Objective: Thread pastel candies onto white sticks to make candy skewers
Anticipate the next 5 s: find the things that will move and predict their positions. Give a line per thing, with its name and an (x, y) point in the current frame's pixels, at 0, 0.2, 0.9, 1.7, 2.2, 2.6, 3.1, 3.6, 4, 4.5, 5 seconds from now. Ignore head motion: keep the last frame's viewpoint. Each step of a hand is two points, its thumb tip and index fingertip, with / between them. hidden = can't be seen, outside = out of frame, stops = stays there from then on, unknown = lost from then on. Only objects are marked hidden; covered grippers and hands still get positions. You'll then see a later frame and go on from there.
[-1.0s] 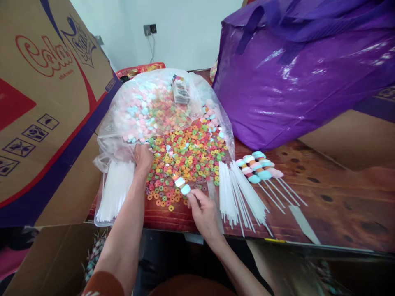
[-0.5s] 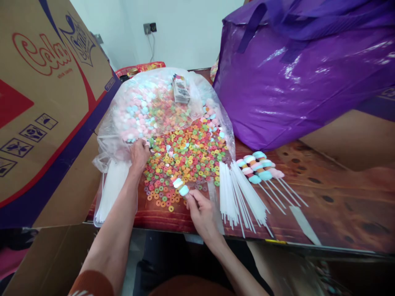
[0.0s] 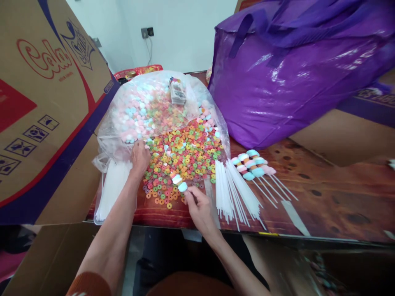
white stick with pastel candies: (181, 185) (181, 184) (181, 188) (180, 190) (182, 190) (278, 167) (285, 171) stops
pink marshmallow candy: hidden (162, 158) (169, 174) (174, 179) (178, 182) (267, 153) (279, 158) stops
white skewer stick: hidden hidden hidden hidden hidden hidden hidden hidden (188, 180) (180, 150) (182, 153)
left hand: (146, 148)/(147, 144) (162, 159)/(162, 156) (169, 176)/(169, 169) (173, 180)/(175, 176) (176, 183)/(177, 177) (173, 173)/(175, 166) unknown
right hand: (186, 191)/(185, 199) (188, 192)/(183, 195) (188, 196)/(184, 198) (187, 198)/(183, 203) (188, 196)/(183, 202) (279, 179)/(273, 182) (241, 183)/(238, 180) (235, 188)/(233, 189) (198, 189)/(193, 191) (189, 159)/(183, 153) (192, 161)/(184, 156)

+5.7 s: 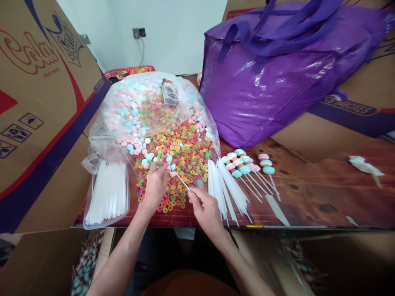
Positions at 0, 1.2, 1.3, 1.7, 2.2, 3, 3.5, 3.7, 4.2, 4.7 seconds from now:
white skewer stick: (185, 184) (169, 202) (170, 205) (194, 205) (194, 204) (185, 203) (184, 201) (181, 203) (180, 202) (188, 197)
white and blue marshmallow candy: hidden (163, 190) (164, 195) (191, 200) (192, 200) (183, 200) (182, 197) (179, 199) (178, 200) (187, 196)
orange candy ring: hidden hidden hidden hidden hidden (175, 189) (176, 191) (172, 190) (174, 197) (185, 191)
left hand: (167, 169)/(172, 165) (164, 193)/(164, 187) (165, 198)/(165, 191) (175, 195)/(180, 190) (177, 186)/(182, 184) (174, 187)/(175, 185) (174, 191)/(176, 186) (171, 187)/(173, 183) (175, 194)/(178, 193) (171, 179)/(174, 176)
right hand: (191, 192)/(184, 190) (175, 207)/(166, 203) (174, 209)/(165, 206) (196, 208)/(189, 207) (199, 209)/(192, 209) (192, 208)/(184, 208) (189, 207)/(181, 205) (188, 207)/(178, 206) (186, 207)/(179, 212) (192, 202)/(189, 210)

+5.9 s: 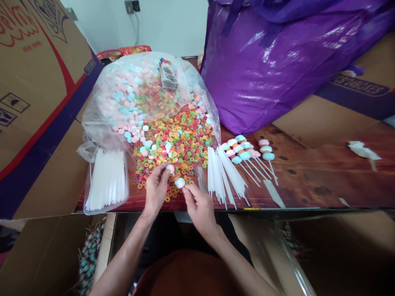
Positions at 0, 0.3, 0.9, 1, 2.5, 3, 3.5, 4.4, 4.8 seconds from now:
white skewer stick: (181, 184) (180, 185) (180, 185) (185, 181) (181, 183) (180, 185) (179, 186) (174, 185) (189, 175)
white and blue marshmallow candy: (180, 183) (179, 183) (179, 183) (184, 180) (181, 183) (180, 184) (179, 186) (173, 185) (189, 175)
orange candy ring: (178, 180) (177, 179) (181, 177) (182, 177) (178, 179) (176, 181) (175, 182) (183, 174) (187, 170)
pale pink marshmallow candy: (170, 169) (174, 172) (177, 176) (180, 172) (175, 174) (172, 176) (171, 178) (170, 179) (185, 165)
small candy ring: hidden hidden hidden hidden (167, 165) (168, 168) (165, 172) (166, 176) (183, 162)
left hand: (169, 169)/(169, 164) (172, 173)/(175, 170) (173, 178)/(176, 173) (173, 171)/(177, 166) (169, 171)/(169, 161) (167, 171)/(166, 160) (168, 172)/(165, 167) (169, 175)/(167, 172) (170, 149)/(171, 144)
right hand: (186, 189)/(182, 196) (185, 189)/(182, 197) (183, 185)/(182, 195) (189, 184)/(187, 193) (187, 187)/(182, 191) (185, 188)/(181, 193) (185, 190)/(181, 196) (177, 187)/(176, 197) (191, 178)/(191, 190)

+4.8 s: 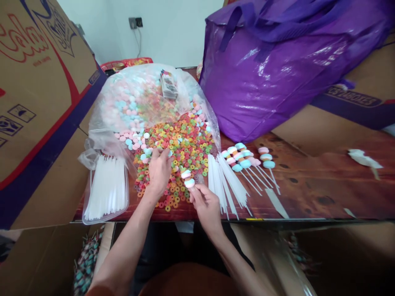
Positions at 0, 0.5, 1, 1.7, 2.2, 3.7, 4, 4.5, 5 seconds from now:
white skewer stick: (189, 183) (186, 185) (186, 184) (185, 186) (181, 192) (173, 196) (174, 194) (264, 172) (267, 166)
white and blue marshmallow candy: (189, 183) (186, 184) (186, 184) (185, 186) (181, 191) (173, 196) (174, 194) (263, 170) (265, 165)
orange candy ring: (188, 178) (184, 180) (183, 180) (183, 181) (178, 186) hidden hidden hidden hidden
pale pink marshmallow candy: (186, 173) (181, 175) (181, 175) (180, 176) (175, 182) (169, 189) (171, 188) (260, 161) (261, 158)
small candy ring: (184, 170) (180, 172) (179, 171) (178, 172) (173, 178) hidden hidden hidden hidden
blue marshmallow candy: hidden (151, 152) (163, 180) (161, 187) (160, 189) (167, 183) (170, 183) (255, 155) (257, 153)
left hand: (171, 157)/(172, 152) (153, 155)/(154, 153) (165, 186)/(168, 183) (161, 187)/(161, 188) (162, 191)/(162, 184) (164, 184)/(166, 181) (165, 184)/(167, 181) (147, 159)/(146, 153) (147, 161)/(147, 159)
right hand: (192, 187)/(192, 199) (190, 189)/(189, 200) (190, 189)/(188, 199) (189, 190)/(186, 198) (186, 196)/(183, 203) (178, 200)/(174, 206) (178, 197)/(172, 201) (263, 177)/(255, 180) (225, 179)/(224, 177)

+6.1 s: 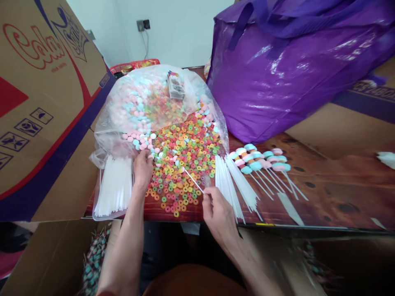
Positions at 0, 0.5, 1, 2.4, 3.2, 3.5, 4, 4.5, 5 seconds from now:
white skewer stick: (195, 183) (177, 186) (176, 194) (188, 191) (179, 193) stops
pink and white marshmallow candy: hidden (161, 170) (167, 183) (184, 186) (176, 188) (181, 192) stops
red-orange candy ring: hidden hidden hidden (178, 180) (171, 183) (176, 188) stops
light blue marshmallow candy: hidden hidden hidden hidden hidden hidden hidden (149, 161) (164, 178)
left hand: (151, 157)/(152, 154) (164, 173)/(161, 166) (167, 185)/(169, 178) (178, 181)/(178, 181) (172, 182)/(166, 179) (177, 185)/(172, 182) (157, 152)/(159, 147) (153, 163)/(150, 160) (162, 180)/(162, 179)
right hand: (207, 195)/(202, 194) (187, 195)/(181, 197) (184, 200)/(171, 191) (195, 197)/(185, 191) (186, 198)/(179, 197) (186, 196)/(180, 200) stops

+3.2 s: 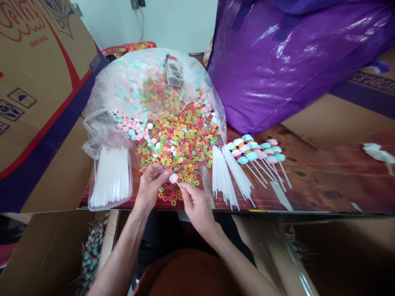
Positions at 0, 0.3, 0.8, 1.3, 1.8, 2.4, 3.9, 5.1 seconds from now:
white skewer stick: (177, 183) (178, 180) (179, 182) (178, 182) (178, 182) (177, 183) (180, 184) (199, 185)
pink and white marshmallow candy: (173, 178) (179, 181) (179, 182) (179, 182) (179, 182) (177, 183) (178, 182) (199, 184)
red-orange candy ring: (169, 173) (174, 178) (176, 179) (175, 179) (175, 179) (174, 179) (175, 179) (195, 180)
light blue marshmallow candy: hidden hidden hidden (146, 151) (161, 168) (162, 170) (173, 177) (192, 174)
left hand: (169, 171)/(163, 170) (175, 175)/(170, 172) (154, 143)/(156, 138) (151, 153)/(147, 150) (160, 170)/(159, 170) (159, 172)/(164, 168) (168, 180)/(175, 175) (184, 179)/(186, 183)
right hand: (184, 188)/(176, 187) (184, 185)/(178, 190) (186, 186)/(181, 191) (185, 186)/(180, 191) (185, 187)/(180, 191) (184, 187)/(181, 193) (184, 185)/(178, 190) (203, 189)/(199, 195)

